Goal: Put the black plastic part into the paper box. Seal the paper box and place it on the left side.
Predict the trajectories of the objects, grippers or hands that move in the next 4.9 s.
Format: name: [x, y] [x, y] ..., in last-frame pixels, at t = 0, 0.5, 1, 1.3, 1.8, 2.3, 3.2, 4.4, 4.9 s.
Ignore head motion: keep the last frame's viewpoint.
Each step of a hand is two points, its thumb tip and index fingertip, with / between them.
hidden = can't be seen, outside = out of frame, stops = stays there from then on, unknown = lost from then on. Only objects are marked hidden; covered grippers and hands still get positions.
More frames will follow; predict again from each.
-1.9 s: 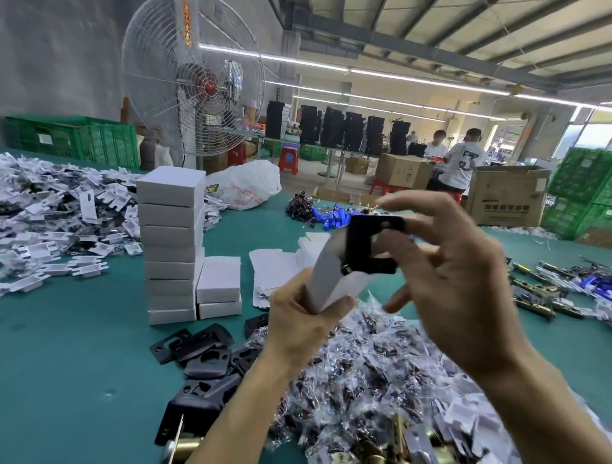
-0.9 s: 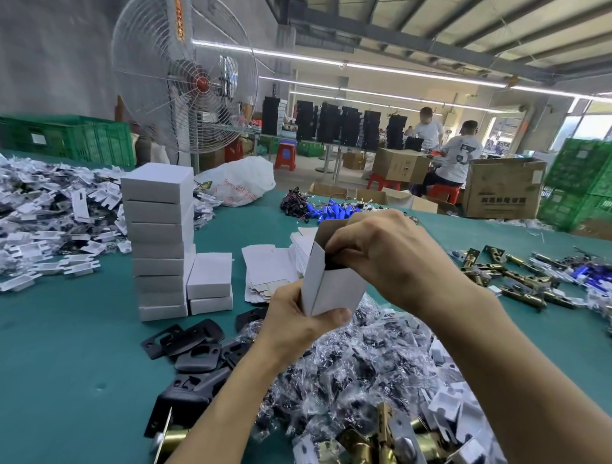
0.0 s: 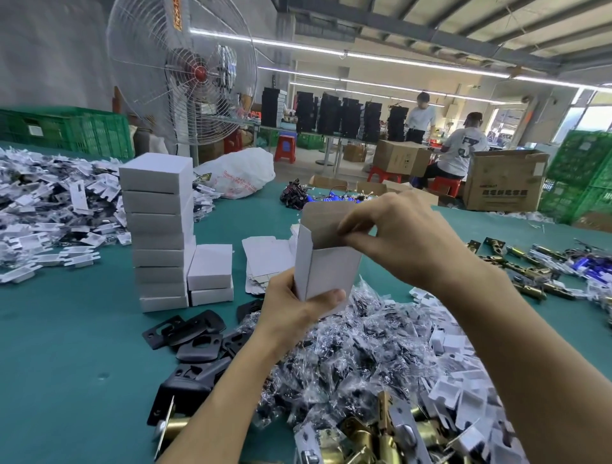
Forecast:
white paper box: [327, 263] [312, 248] [319, 274] [344, 289] [341, 288] [342, 292] [348, 339] stops
small clear bag of screws: hidden hidden [360, 271] [356, 245] hidden hidden hidden hidden hidden
left hand: [344, 295]/[332, 276] [330, 278]/[313, 261] [333, 278]/[319, 269] [353, 297]/[352, 291] [353, 295]/[355, 291] [352, 300]/[354, 283] [361, 308]/[347, 298] [350, 291]/[344, 284] [353, 314]/[342, 293]
right hand: [346, 230]/[333, 230] [345, 356]/[338, 342] [368, 266]/[375, 266] [365, 239]/[366, 227] [354, 262]/[350, 278] [348, 284]/[343, 273] [366, 311]/[347, 307] [367, 305]/[368, 297] [378, 315]/[371, 301]

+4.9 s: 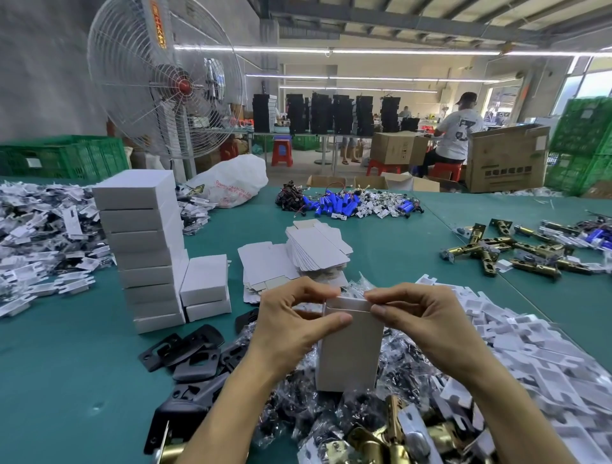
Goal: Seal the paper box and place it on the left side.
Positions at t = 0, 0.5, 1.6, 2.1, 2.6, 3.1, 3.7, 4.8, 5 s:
left hand: [350, 316]/[337, 294] [354, 319]/[334, 282] [349, 325]/[333, 288] [333, 297]/[333, 290] [349, 299]/[342, 291] [350, 314]/[343, 295] [347, 314]/[324, 299] [347, 319]/[328, 299] [347, 322]/[319, 296]
right hand: [376, 314]/[368, 300] [376, 306]/[367, 295] [373, 302]/[368, 304] [364, 302]/[366, 300] [357, 298]/[358, 299] [369, 319]/[363, 300] [364, 308]/[354, 293] [365, 299]/[361, 294] [356, 299]/[360, 298]

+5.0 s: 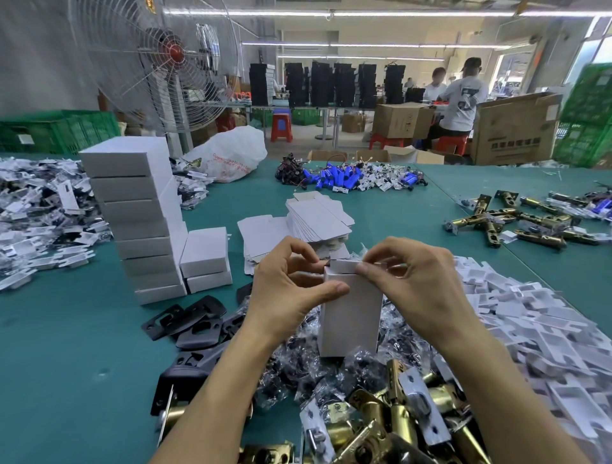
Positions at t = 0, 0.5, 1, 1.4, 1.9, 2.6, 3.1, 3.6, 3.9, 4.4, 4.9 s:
left hand: [349, 289]/[321, 263] [350, 284]/[324, 257] [344, 280]/[339, 260] [341, 275]/[339, 259] [344, 274]/[340, 259] [353, 285]/[351, 259] [354, 286]/[351, 262] [353, 289]/[340, 264] [352, 286]/[342, 271] [352, 287]/[339, 265] [350, 290]/[323, 254]
right hand: [358, 266]/[363, 266] [358, 274]/[353, 266] [364, 286]/[365, 261] [367, 275]/[378, 263] [374, 271]/[378, 271] [366, 285]/[358, 265] [365, 282]/[354, 265] [365, 282]/[355, 268] [362, 279]/[348, 272] [361, 283]/[344, 271] [359, 285]/[348, 260]

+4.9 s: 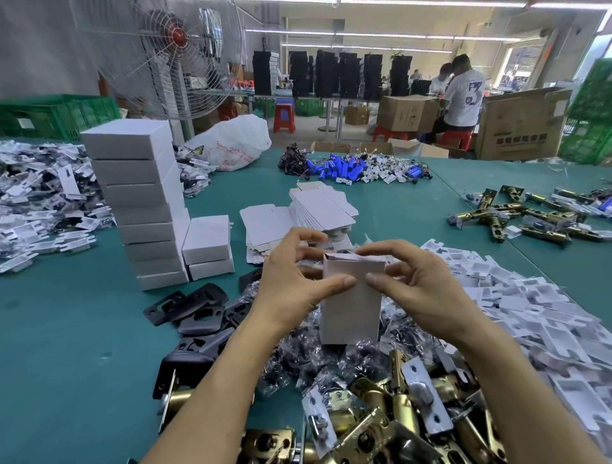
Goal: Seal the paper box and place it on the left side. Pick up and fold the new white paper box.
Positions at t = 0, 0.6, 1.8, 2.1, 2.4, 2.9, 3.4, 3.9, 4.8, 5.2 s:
white paper box: [351, 300] [348, 299] [352, 289] [357, 283] [354, 280] [338, 249] [359, 231] [241, 214] [208, 219] [206, 222]
left hand: [354, 280]/[327, 243] [368, 295]/[335, 254] [339, 312]/[364, 247] [345, 311]/[365, 241] [372, 316]/[364, 237] [377, 286]/[336, 215] [336, 228]/[340, 252] [246, 210]/[252, 221] [223, 221]/[215, 234] [296, 249]/[281, 237]
right hand: [364, 275]/[353, 249] [361, 266]/[363, 255] [371, 283]/[375, 263] [378, 270]/[371, 240] [363, 259]/[352, 262] [358, 251]/[356, 222] [399, 223]/[393, 203] [369, 248]/[361, 234] [369, 255]/[359, 246] [367, 279]/[361, 269]

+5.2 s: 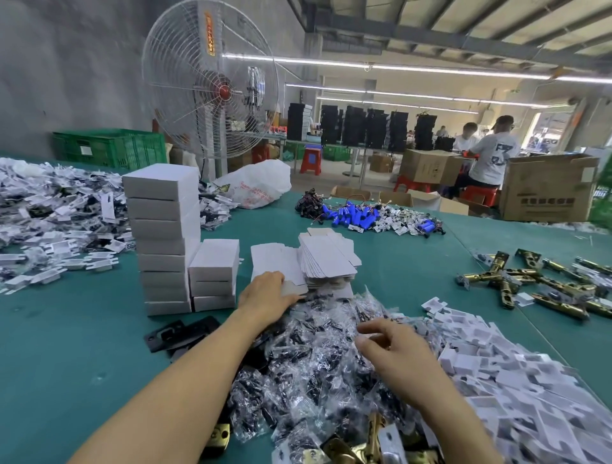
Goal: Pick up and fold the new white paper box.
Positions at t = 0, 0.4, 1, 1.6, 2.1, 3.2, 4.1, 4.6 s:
white paper box: [277, 262] [278, 266] [345, 286] [313, 284] [307, 291] [311, 325] [340, 341] [338, 343]
left hand: [297, 291]/[284, 278] [289, 289]/[284, 285] [338, 277]/[326, 287] [329, 263]/[317, 285] [319, 268]/[338, 288] [337, 304]/[359, 279] [346, 289]/[326, 244] [339, 283]/[338, 293]
right hand: [358, 332]/[354, 320] [359, 334]/[354, 326] [366, 288]/[341, 307] [346, 318]/[331, 304] [340, 317]/[327, 279] [355, 300]/[355, 249] [389, 270]/[371, 280] [377, 274]/[371, 294]

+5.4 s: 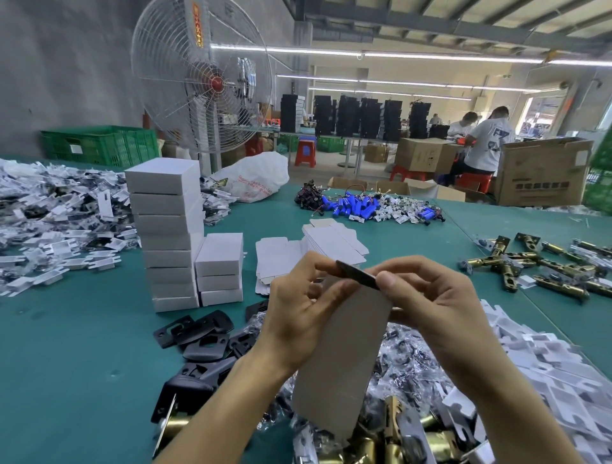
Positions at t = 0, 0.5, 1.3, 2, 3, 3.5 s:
white paper box: [346, 344] [361, 301] [362, 297] [350, 284] [349, 253] [247, 239]
left hand: [358, 277]/[351, 266] [392, 336]/[345, 257] [376, 334]/[348, 252] [386, 300]/[351, 239] [329, 238]/[353, 288] [260, 207]/[272, 231]
right hand: [381, 282]/[370, 276] [383, 271]/[387, 264] [383, 281]/[385, 280] [363, 291]/[361, 261] [367, 276]/[393, 233] [309, 350]/[304, 331]

